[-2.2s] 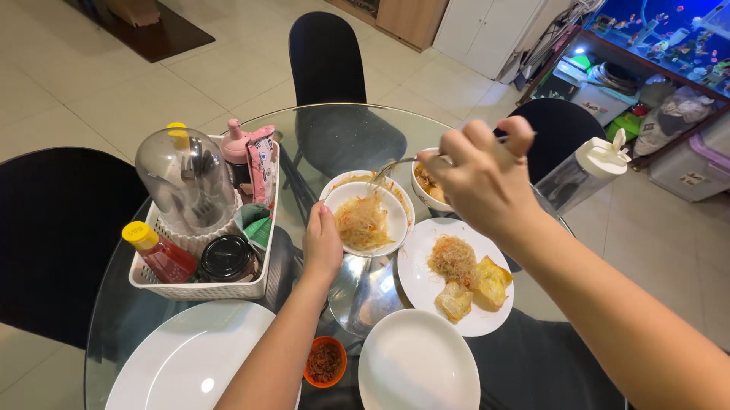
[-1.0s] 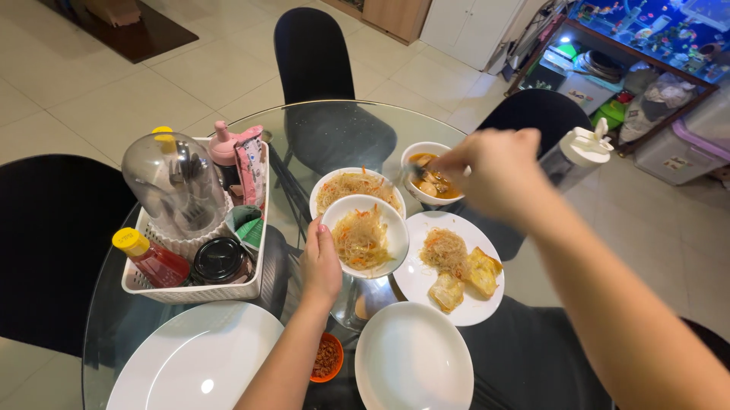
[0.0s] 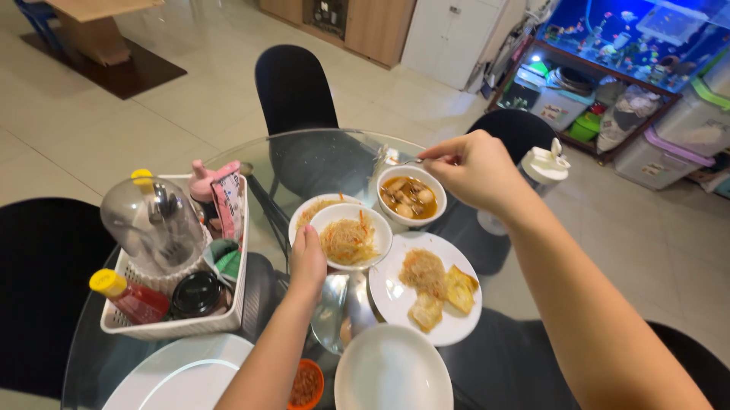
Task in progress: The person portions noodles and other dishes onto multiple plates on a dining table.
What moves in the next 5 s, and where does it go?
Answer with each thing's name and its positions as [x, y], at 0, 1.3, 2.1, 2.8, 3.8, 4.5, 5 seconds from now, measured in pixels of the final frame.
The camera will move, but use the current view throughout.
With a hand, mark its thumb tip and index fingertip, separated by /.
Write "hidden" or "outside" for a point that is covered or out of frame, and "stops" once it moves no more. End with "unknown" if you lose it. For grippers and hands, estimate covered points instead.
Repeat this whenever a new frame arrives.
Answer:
small white bowl: [349, 236] [314, 151] [290, 180] stops
shallow white dish: [392, 374] [392, 374] [401, 374] [339, 291] [338, 264] [338, 287] [327, 281]
metal serving fork: [401, 157] [362, 199] [344, 210] [361, 171] [359, 173] [350, 214] [368, 188]
left hand: [308, 227]/[316, 223] [291, 152]/[286, 153] [354, 332]/[356, 323] [277, 274]/[281, 269] [261, 251]/[280, 259] [260, 269]/[283, 271] [251, 265]/[273, 268]
right hand: [433, 167]/[424, 159] [377, 201]/[363, 199] [353, 214]/[352, 214] [377, 177]/[373, 172] [396, 173]/[380, 172] [362, 212]/[352, 213] [378, 191]/[371, 189]

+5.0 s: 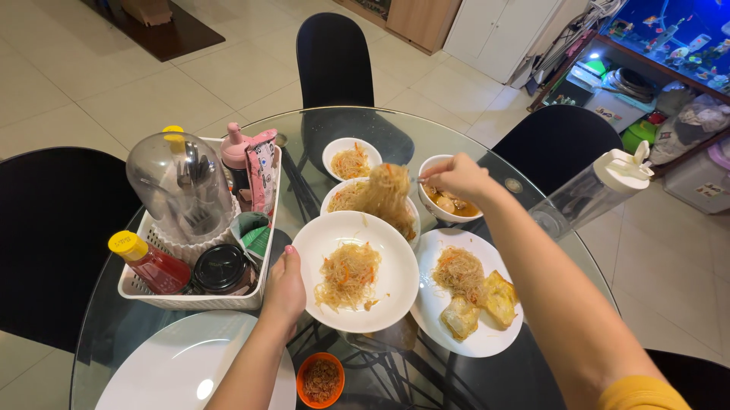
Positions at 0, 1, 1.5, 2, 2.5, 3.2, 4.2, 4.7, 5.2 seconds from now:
shallow white dish: [354, 271] [360, 238] [359, 242] [356, 240] [356, 237] [350, 231] [347, 233] [346, 242] [345, 252]
metal serving fork: [415, 180] [393, 184] [410, 191] [392, 166] [382, 177] [369, 210] [390, 214] [444, 98] [434, 125]
left hand: [288, 247]/[309, 252] [296, 225]/[313, 228] [294, 224]/[310, 228] [293, 226]/[310, 230] [293, 224]/[311, 224] [288, 223]/[303, 221] [282, 231]/[300, 228] [285, 237]/[303, 236] [282, 244]/[301, 242]
right hand: [427, 184]/[419, 181] [422, 183]/[413, 183] [441, 192]/[429, 188] [421, 178]/[412, 172] [422, 177]/[404, 179] [401, 212]/[382, 210] [412, 216]/[402, 210] [481, 105]/[465, 95] unknown

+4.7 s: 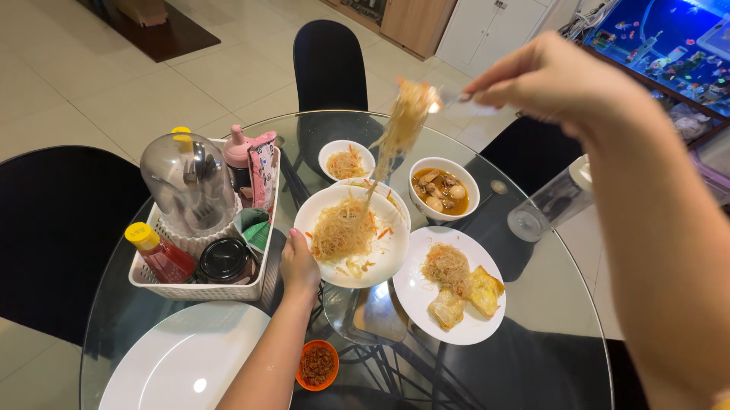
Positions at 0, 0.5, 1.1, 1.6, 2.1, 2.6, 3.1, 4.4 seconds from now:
shallow white dish: [350, 236] [350, 246] [368, 267] [395, 250] [406, 248] [404, 246] [403, 246] [410, 234]
metal serving fork: [451, 98] [439, 124] [429, 148] [474, 194] [475, 178] [473, 181] [472, 180] [480, 170]
left hand: [291, 229]/[308, 229] [288, 235]/[306, 234] [308, 252]/[327, 249] [347, 228]/[362, 227] [362, 220]/[376, 221] [359, 219]/[376, 221] [359, 218]/[374, 220] [367, 211]/[381, 212]

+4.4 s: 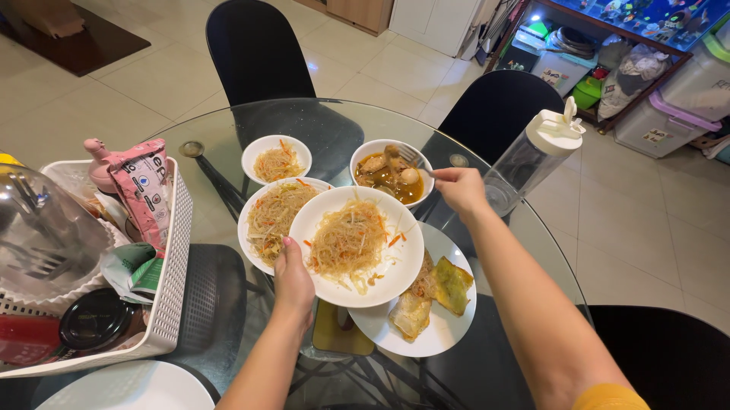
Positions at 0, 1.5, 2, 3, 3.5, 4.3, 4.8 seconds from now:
shallow white dish: [355, 246] outside outside [372, 382] stops
metal serving fork: [419, 162] [438, 404] outside [368, 269] [411, 258] [373, 358] [421, 209]
piece of chicken: [394, 156] [390, 397] [394, 396] [399, 368] stops
left hand: [286, 239]/[310, 234] outside outside [326, 347]/[318, 348] [357, 277]/[346, 253] [324, 332]/[329, 312] [268, 256]/[265, 242]
right hand: [438, 184]/[435, 173] [483, 404]/[466, 388] outside [404, 277]/[393, 271] [435, 267]/[423, 260] [416, 352]/[398, 351] [441, 224]/[430, 216]

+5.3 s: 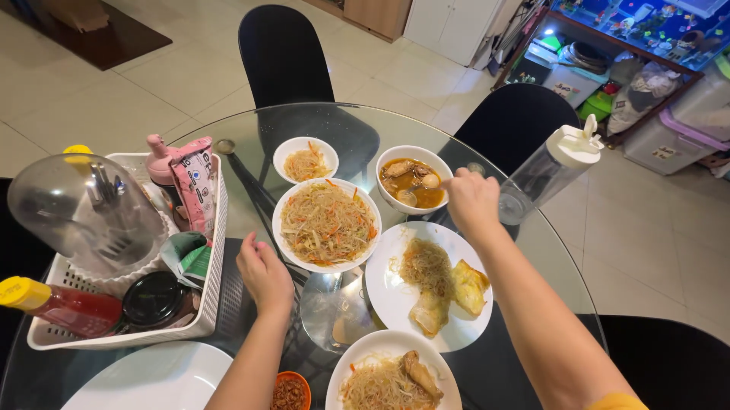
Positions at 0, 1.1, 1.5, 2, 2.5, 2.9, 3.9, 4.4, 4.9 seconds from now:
metal serving fork: [429, 190] [442, 194] [405, 142] [347, 162] [348, 157] [425, 170] [418, 203] stops
boiled egg: [406, 198] [415, 190] [371, 126] [320, 160] [330, 171] stops
left hand: [264, 243]/[253, 233] [282, 253]/[276, 244] [283, 253]/[278, 245] [273, 253]/[269, 244] [277, 254]/[271, 246] [282, 257]/[274, 246] [338, 235]/[338, 233] [354, 228]/[353, 225] [296, 154]/[298, 150]
right hand: [454, 191]/[442, 188] [463, 215]/[461, 206] [421, 160]/[418, 155] [369, 175]/[363, 167] [380, 168]/[369, 159] [448, 182]/[439, 174] [430, 216]/[428, 195] [472, 255]/[473, 251] [462, 208]/[463, 205]

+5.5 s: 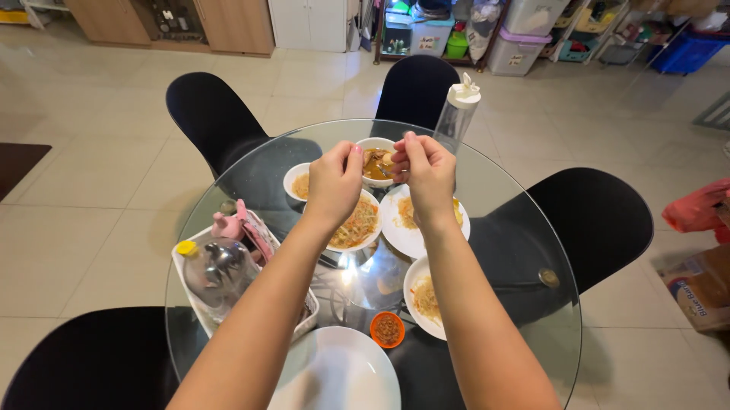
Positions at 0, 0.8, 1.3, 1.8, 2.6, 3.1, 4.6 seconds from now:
clear plastic dome cover: [219, 273] [219, 273] [219, 273] [203, 276] [350, 285] [345, 269] [345, 269]
metal utensil: hidden hidden hidden hidden hidden [264, 264] [343, 200]
metal utensil: hidden hidden hidden hidden hidden [281, 295] [361, 229]
left hand: [355, 144]/[357, 159] [235, 171]/[241, 175] [251, 226]/[263, 218] [263, 230]/[274, 228] [289, 242]/[301, 244] [273, 258]/[288, 262] [337, 198]/[342, 197]
right hand: [408, 134]/[395, 148] [336, 176]/[328, 184] [304, 249]/[310, 247] [183, 288]/[232, 249] [342, 280]/[384, 272] [261, 313]/[279, 307] [366, 238]/[369, 240]

